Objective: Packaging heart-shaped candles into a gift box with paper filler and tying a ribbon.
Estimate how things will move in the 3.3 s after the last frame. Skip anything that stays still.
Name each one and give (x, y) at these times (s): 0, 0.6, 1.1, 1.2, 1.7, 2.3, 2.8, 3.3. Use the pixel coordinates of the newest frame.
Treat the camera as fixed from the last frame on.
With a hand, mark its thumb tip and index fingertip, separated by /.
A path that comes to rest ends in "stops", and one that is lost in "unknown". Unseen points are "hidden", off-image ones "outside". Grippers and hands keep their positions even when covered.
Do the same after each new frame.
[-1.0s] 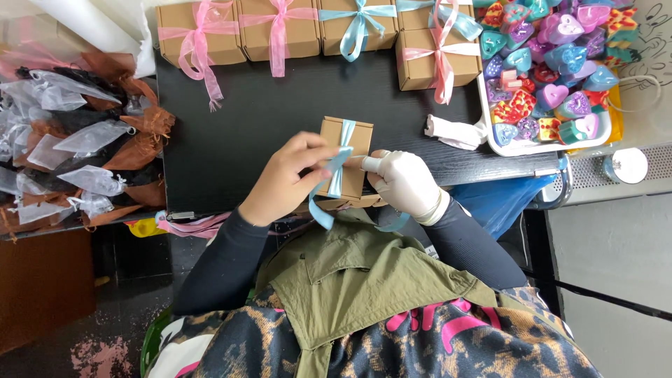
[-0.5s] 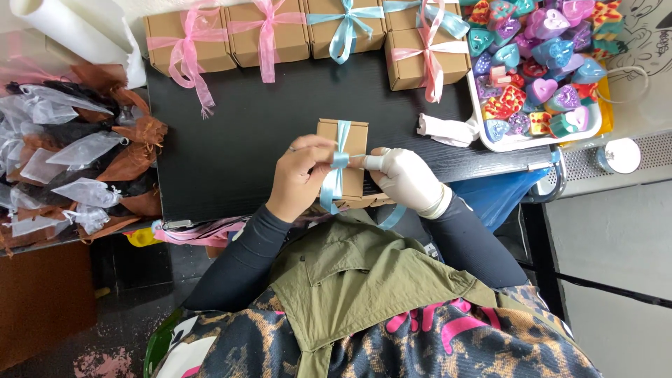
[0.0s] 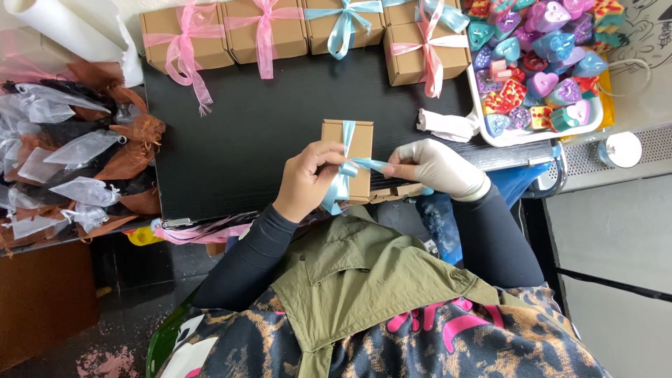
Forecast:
left hand: (340, 163)/(338, 147) (340, 169)/(336, 122) (338, 168)/(345, 163) (339, 168)/(350, 165) (350, 173)/(343, 148) (305, 176)/(289, 158) (314, 182)/(293, 150) (325, 193)/(307, 164)
right hand: (387, 168)/(390, 172) (331, 195)/(337, 191) (362, 171)/(367, 163) (357, 167)/(363, 159) (356, 190)/(355, 161) (388, 153)/(392, 163) (395, 156)/(394, 141) (401, 159)/(394, 134)

